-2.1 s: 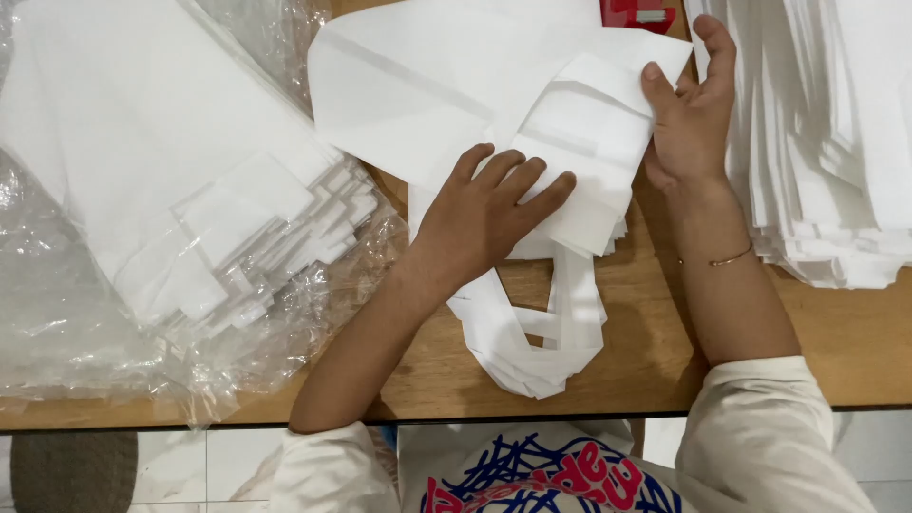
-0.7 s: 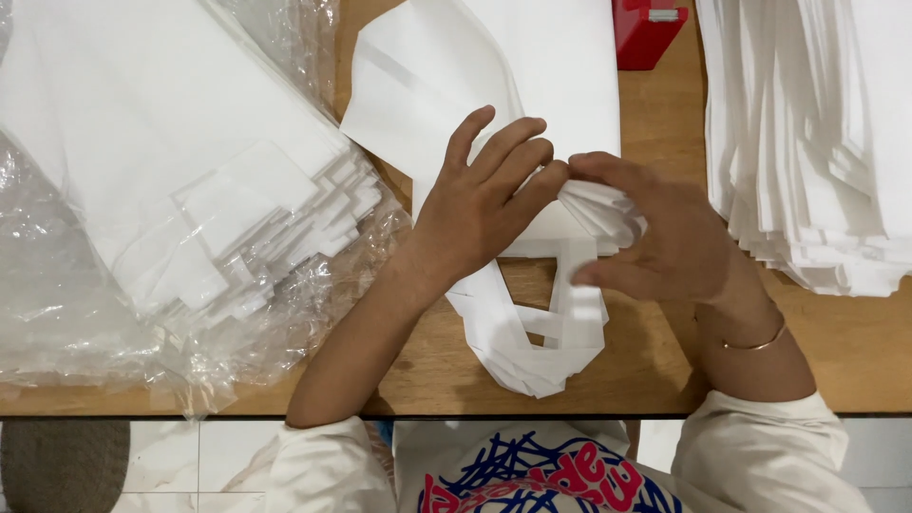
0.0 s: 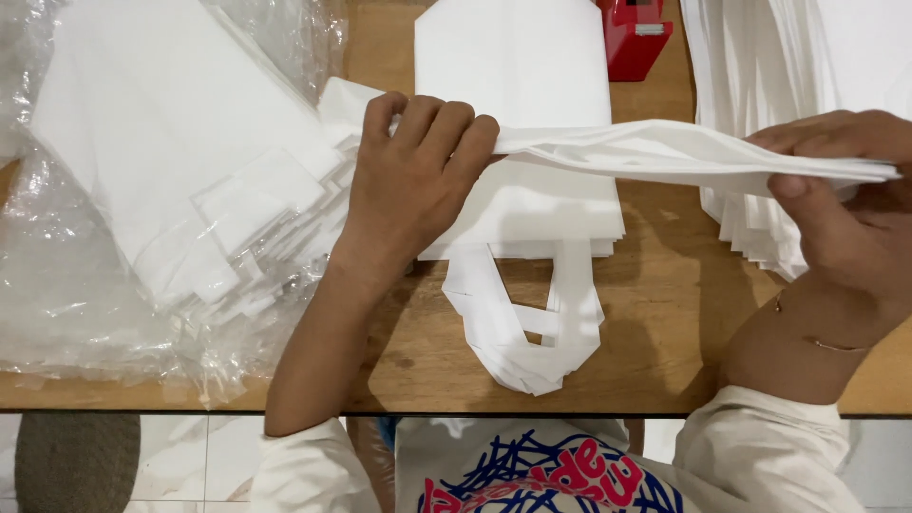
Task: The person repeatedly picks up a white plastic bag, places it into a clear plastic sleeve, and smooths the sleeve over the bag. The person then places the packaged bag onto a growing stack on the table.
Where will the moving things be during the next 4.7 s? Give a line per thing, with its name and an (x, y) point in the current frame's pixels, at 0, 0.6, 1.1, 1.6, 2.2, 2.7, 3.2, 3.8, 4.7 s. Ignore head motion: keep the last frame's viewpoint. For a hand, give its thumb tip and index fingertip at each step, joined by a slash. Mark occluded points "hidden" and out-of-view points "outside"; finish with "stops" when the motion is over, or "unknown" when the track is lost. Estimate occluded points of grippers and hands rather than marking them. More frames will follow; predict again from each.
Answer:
white tote bag bundle: (598, 150) (449, 141) (468, 219) (360, 244) (350, 245) (353, 261) (338, 248) (293, 214) (264, 195)
clear plastic sleeve: (200, 171) (200, 171) (234, 199) (239, 199) (204, 214) (215, 198) (221, 191) (213, 214) (204, 210)
left hand: (484, 122)/(473, 138) (398, 138)/(412, 154) (206, 192)/(189, 213) (172, 178)/(156, 205) (360, 374)/(328, 316) (287, 342)/(220, 329) (249, 283)/(198, 258) (319, 389)/(316, 380) (259, 345)/(260, 315)
right hand: (777, 169)/(804, 159) (475, 165)/(474, 136) (475, 263)/(455, 171) (377, 296)/(279, 235) (289, 251)/(263, 180) (361, 216)/(351, 195) (390, 238)/(368, 195) (363, 192)/(352, 179) (415, 246)/(379, 217)

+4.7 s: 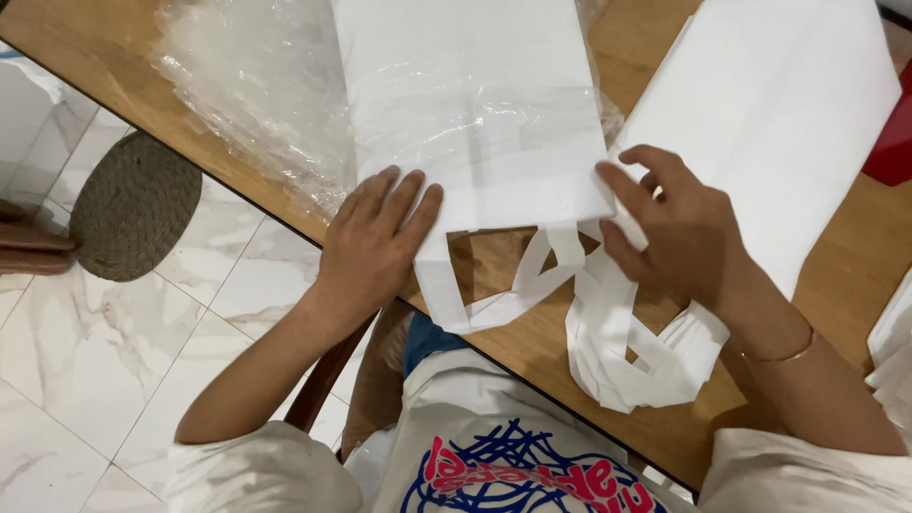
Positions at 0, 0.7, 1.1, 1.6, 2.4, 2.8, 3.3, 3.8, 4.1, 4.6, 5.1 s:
white tote bag bundle: (470, 86) (469, 75) (471, 65) (472, 73) (486, 97) (465, 39) stops
white tote bag bundle: hidden hidden hidden hidden hidden (806, 167) (756, 143) (745, 137) (748, 135) (776, 111) (733, 97)
left hand: (423, 217)/(440, 191) (429, 223)/(448, 213) (432, 219)/(453, 235) (431, 207)/(443, 229) (581, 291)/(589, 298) (822, 345)/(895, 373) (725, 247)/(788, 250) (705, 262)/(763, 266) (698, 266)/(743, 249) (770, 235)/(821, 225) (777, 215)/(807, 171)
right hand: (608, 213)/(600, 167) (573, 199)/(570, 167) (598, 203)/(594, 217) (559, 229)/(566, 185) (680, 237)/(660, 211) outside (831, 268)/(814, 267) (856, 219)/outside (839, 233)/outside (875, 229)/(909, 201) (850, 246)/(858, 221)

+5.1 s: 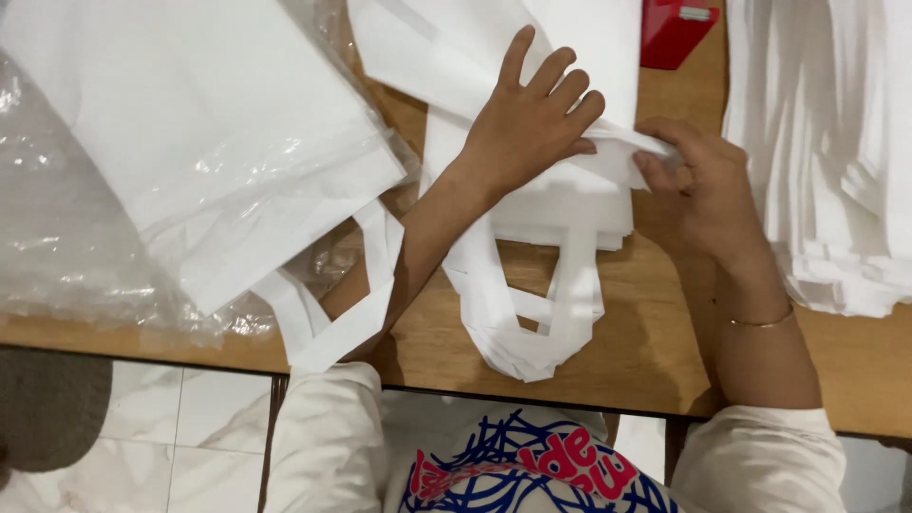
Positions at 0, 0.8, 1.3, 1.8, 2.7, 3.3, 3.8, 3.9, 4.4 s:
white tote bag bundle: (214, 128) (214, 128) (224, 151) (210, 141) (180, 152) (207, 110) (207, 110) (207, 110) (171, 171)
white tote bag bundle: (484, 64) (518, 76) (506, 82) (520, 79) (460, 92) (556, 93) (530, 90) (516, 94) (516, 94)
clear plastic sleeve: (214, 128) (214, 128) (214, 128) (214, 128) (214, 128) (214, 128) (214, 128) (214, 128) (211, 155)
left hand: (591, 143)/(586, 99) (487, 277)/(503, 300) (354, 260)/(362, 266) (380, 242)/(371, 236) (360, 258)/(329, 238) (615, 233)/(618, 144) (461, 284)/(474, 279) (417, 312)/(424, 313) (201, 271)/(199, 244)
right hand: (642, 154)/(640, 128) (604, 142)/(613, 132) (600, 150)/(600, 120) (588, 135)/(612, 149) (492, 83)/(462, 41) (605, 138)/(614, 97) (565, 171)/(576, 141) (478, 237)/(474, 198) (318, 235)/(277, 223)

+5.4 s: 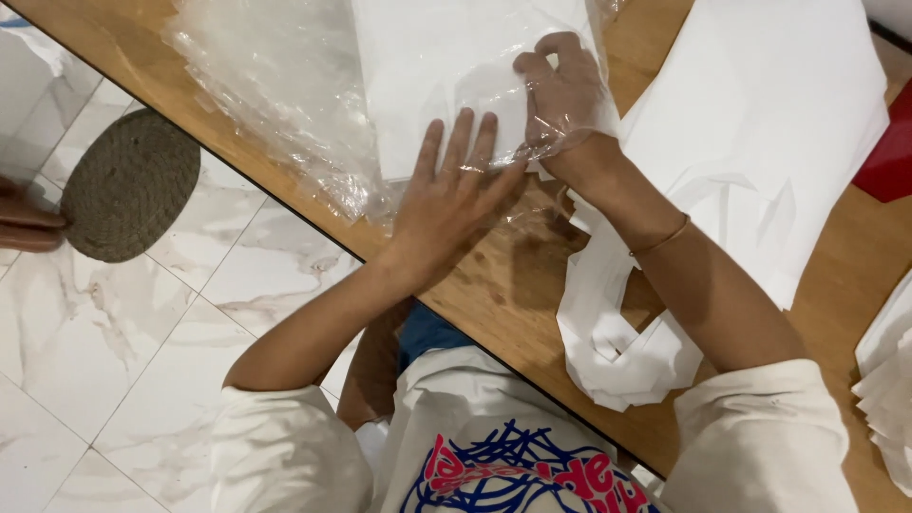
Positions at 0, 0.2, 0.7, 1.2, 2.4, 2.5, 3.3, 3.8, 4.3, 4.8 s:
white tote bag bundle: (477, 50) (485, 38) (468, 24) outside stops
white tote bag bundle: (755, 150) (755, 150) (755, 150) (765, 155) (775, 153) (789, 150) (796, 153) (842, 133) (863, 135) (820, 105)
clear plastic sleeve: (482, 78) (488, 74) (475, 69) (484, 25) stops
left hand: (507, 201)/(525, 144) (493, 177)/(494, 116) (479, 116)/(467, 62) (655, 293)/(696, 232) (689, 183)/(677, 134) (696, 199)/(684, 136) (696, 223)/(686, 149) (723, 200)/(733, 132) (826, 225)/(830, 186) (776, 202)/(856, 177)
right hand: (534, 95)/(519, 76) (497, 165)/(503, 97) (518, 130)/(483, 64) (720, 238)/(733, 211) (813, 285)/(824, 264) (802, 289)/(833, 263) (774, 295)/(893, 265) (792, 268)/(895, 220) (798, 242)/(859, 186) (831, 262)/(873, 208)

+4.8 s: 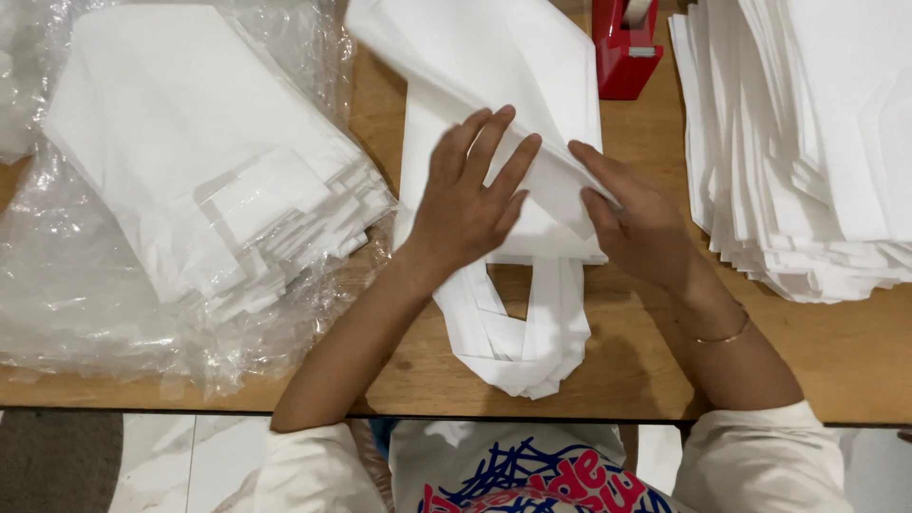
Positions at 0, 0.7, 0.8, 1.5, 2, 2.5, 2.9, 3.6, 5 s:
white tote bag bundle: (492, 93) (437, 121) (449, 153) (351, 278) (273, 281) (282, 286) (297, 286) (308, 281) (232, 261)
clear plastic sleeve: (207, 164) (207, 164) (207, 164) (206, 197) (206, 226) (232, 202) (250, 195) (247, 194) (193, 209)
left hand: (514, 178)/(541, 134) (417, 141)/(436, 148) (368, 202)/(385, 200) unknown
right hand: (585, 195)/(575, 145) (552, 176)/(505, 142) (547, 191)/(553, 175) (506, 349)/(469, 282) (358, 293)/(330, 276) (373, 246)/(355, 201) (419, 248)/(397, 205) (424, 234)/(400, 191) (399, 275)/(381, 231)

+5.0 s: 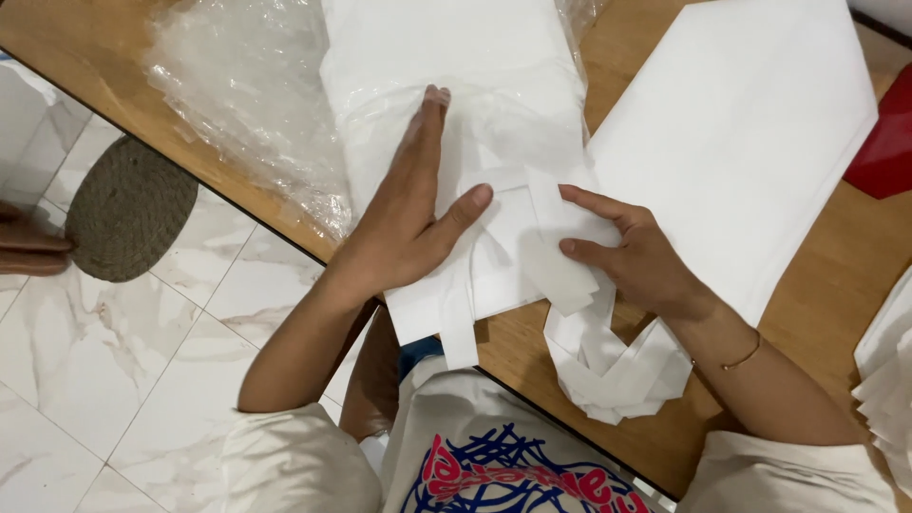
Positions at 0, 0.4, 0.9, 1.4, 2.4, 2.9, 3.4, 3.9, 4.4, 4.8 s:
white tote bag bundle: (463, 150) (460, 85) (455, 55) (443, 55) (497, 4) stops
white tote bag bundle: (741, 150) (741, 150) (741, 150) (741, 150) (734, 155) (735, 160) (742, 152) (751, 160) (784, 142) (835, 110)
clear plastic sleeve: (456, 78) (460, 72) (458, 70) (452, 77) (489, 38) stops
left hand: (487, 196)/(435, 98) (511, 291)/(509, 209) (465, 164)/(468, 109) (498, 185)/(475, 108) (661, 238)/(688, 169) (638, 207)/(627, 133) (649, 221)/(631, 157) (640, 199)/(637, 166) (657, 248)/(653, 162) (742, 153)/(748, 104)
right hand: (564, 242)/(561, 189) (564, 161)/(575, 139) (513, 208)/(499, 194) (500, 114)/(478, 83) (746, 288)/(779, 264) (759, 282)/(777, 264) (749, 286)/(774, 270) (783, 299)/(845, 274) (807, 324)/(857, 299) outside

